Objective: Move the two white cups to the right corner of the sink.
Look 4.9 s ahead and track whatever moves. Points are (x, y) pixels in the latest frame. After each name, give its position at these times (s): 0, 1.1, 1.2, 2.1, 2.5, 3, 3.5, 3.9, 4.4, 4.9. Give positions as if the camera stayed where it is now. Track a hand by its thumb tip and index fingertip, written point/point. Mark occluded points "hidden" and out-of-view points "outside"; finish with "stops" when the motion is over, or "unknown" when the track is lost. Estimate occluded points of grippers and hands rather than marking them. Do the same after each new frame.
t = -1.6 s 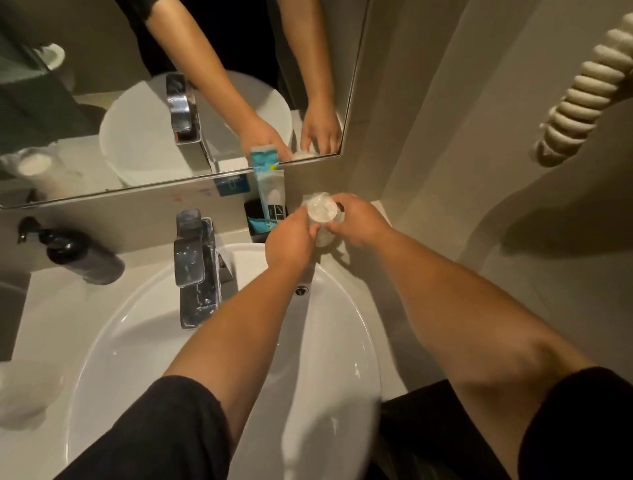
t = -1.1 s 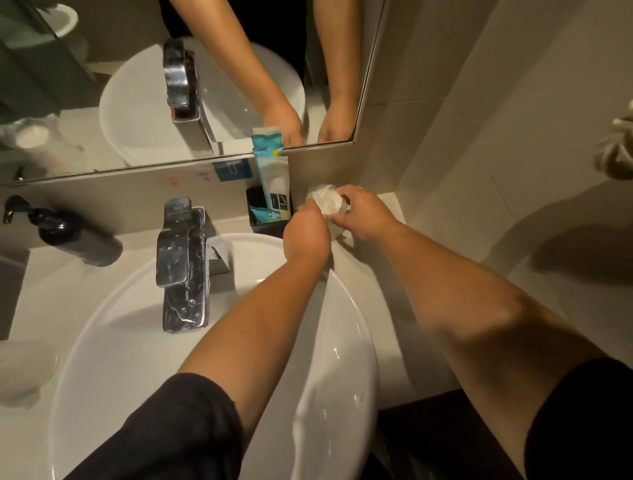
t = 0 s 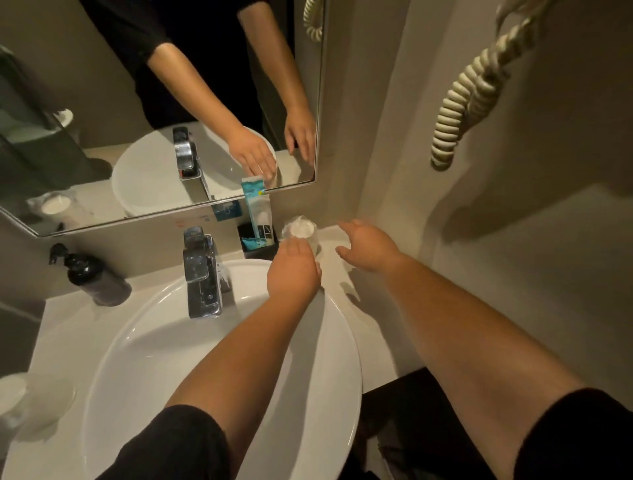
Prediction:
white cup in plastic wrap: (30, 404) (30, 404) (30, 404) (30, 404) (26, 396) outside (41, 396) (240, 389) (347, 343) (354, 257)
left hand: (314, 260)/(301, 240) (190, 464)/(158, 450) outside/(116, 469) outside (10, 419)/outside outside (15, 435)/(7, 407) (231, 414)/(220, 381) (346, 355)/(332, 325) (346, 265)/(339, 245)
right hand: (338, 248)/(340, 223) (233, 448)/(227, 394) (199, 462)/(194, 405) (4, 435)/(12, 386) (12, 417)/(19, 385) outside (28, 435)/(40, 385) (247, 419)/(241, 381) (359, 370)/(354, 332) (356, 268)/(361, 250)

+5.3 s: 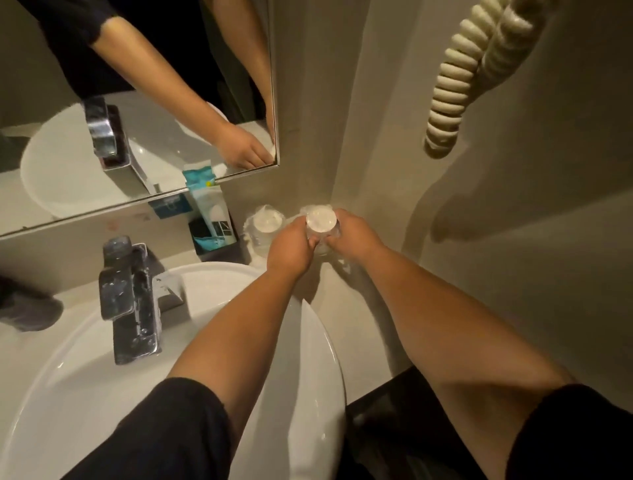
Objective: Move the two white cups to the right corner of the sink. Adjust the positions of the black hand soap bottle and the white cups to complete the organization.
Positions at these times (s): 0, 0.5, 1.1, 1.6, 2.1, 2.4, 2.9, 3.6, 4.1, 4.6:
left hand: (314, 238)/(310, 226) (308, 221)/(308, 216) (312, 226)/(302, 213) (304, 262)/(290, 241) (305, 338)/(281, 317) (275, 454)/(238, 426) outside outside outside outside
right hand: (322, 240)/(326, 216) (319, 228)/(319, 210) (326, 222)/(331, 201) (327, 251)/(330, 227) (337, 341)/(344, 292) (321, 445)/(320, 381) outside (7, 466)/(30, 399) outside/(17, 350) outside/(18, 299)

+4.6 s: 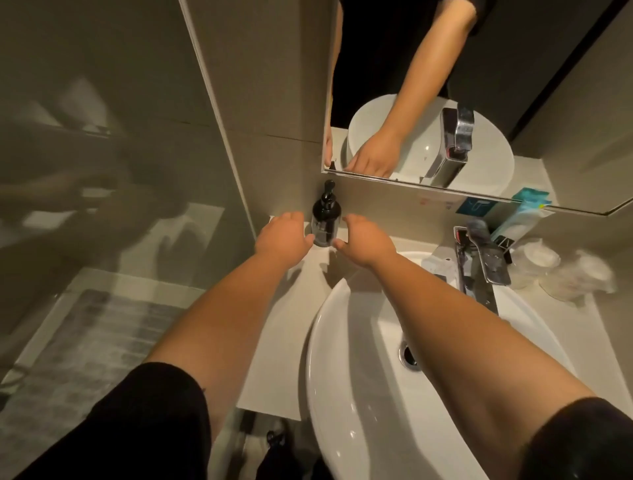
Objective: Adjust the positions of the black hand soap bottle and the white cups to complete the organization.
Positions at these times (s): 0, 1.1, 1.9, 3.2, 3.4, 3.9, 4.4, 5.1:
black hand soap pump bottle: (325, 218) (337, 217) (385, 224) stops
left hand: (311, 231)/(299, 218) (329, 220)/(325, 203) (377, 228)/(372, 215) (382, 230)/(375, 218) (377, 232)/(368, 218) (377, 245)/(365, 224) (371, 298)/(353, 275) (400, 409)/(375, 371)
right hand: (332, 242)/(344, 222) (337, 226)/(347, 205) (386, 234)/(391, 216) (393, 234)/(400, 215) (393, 238)/(405, 212) (387, 256)/(405, 228) (386, 312)/(395, 280) (438, 424)/(443, 384)

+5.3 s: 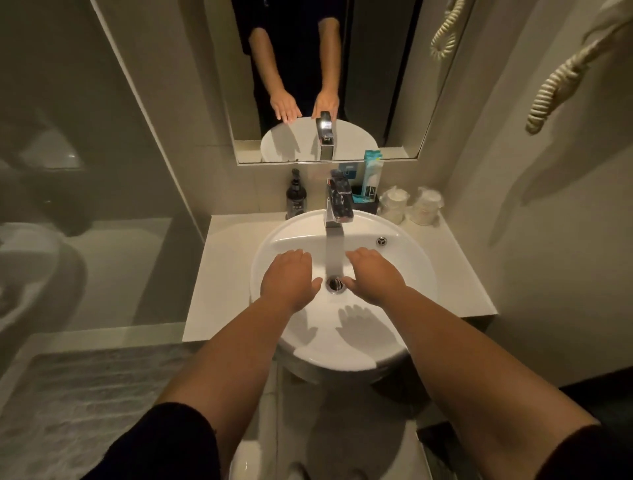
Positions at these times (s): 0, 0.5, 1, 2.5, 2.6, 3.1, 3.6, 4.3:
white cup in plastic wrap: (394, 204) (394, 204) (394, 204) (395, 197) (395, 197) (396, 195) (398, 191) (404, 170)
left hand: (320, 274)/(307, 259) (373, 268)/(364, 245) (399, 233)/(387, 219) (388, 230)/(383, 223) stops
right hand: (342, 276)/(346, 256) (389, 262)/(400, 239) (416, 237)/(422, 222) (389, 197)/(394, 187) (387, 198)/(396, 190) (395, 202)/(383, 191) (395, 204)/(384, 188) (424, 199)/(437, 197)

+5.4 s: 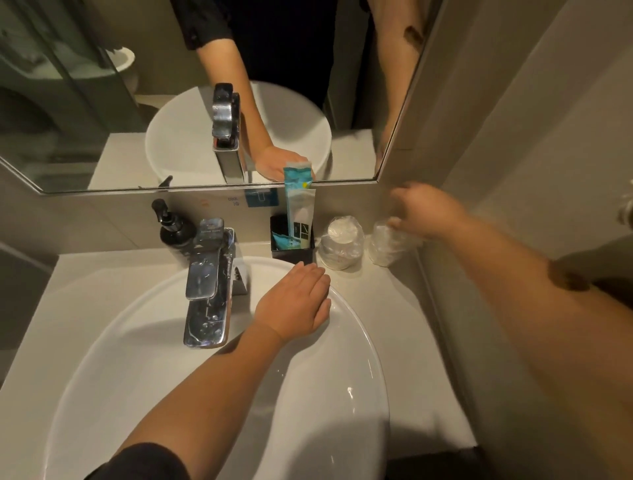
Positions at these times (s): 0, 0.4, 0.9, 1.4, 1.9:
right hand: (389, 222)/(394, 202) (312, 248)/(310, 245) (315, 247)/(313, 249) (318, 246)/(313, 248) (310, 250)/(306, 242)

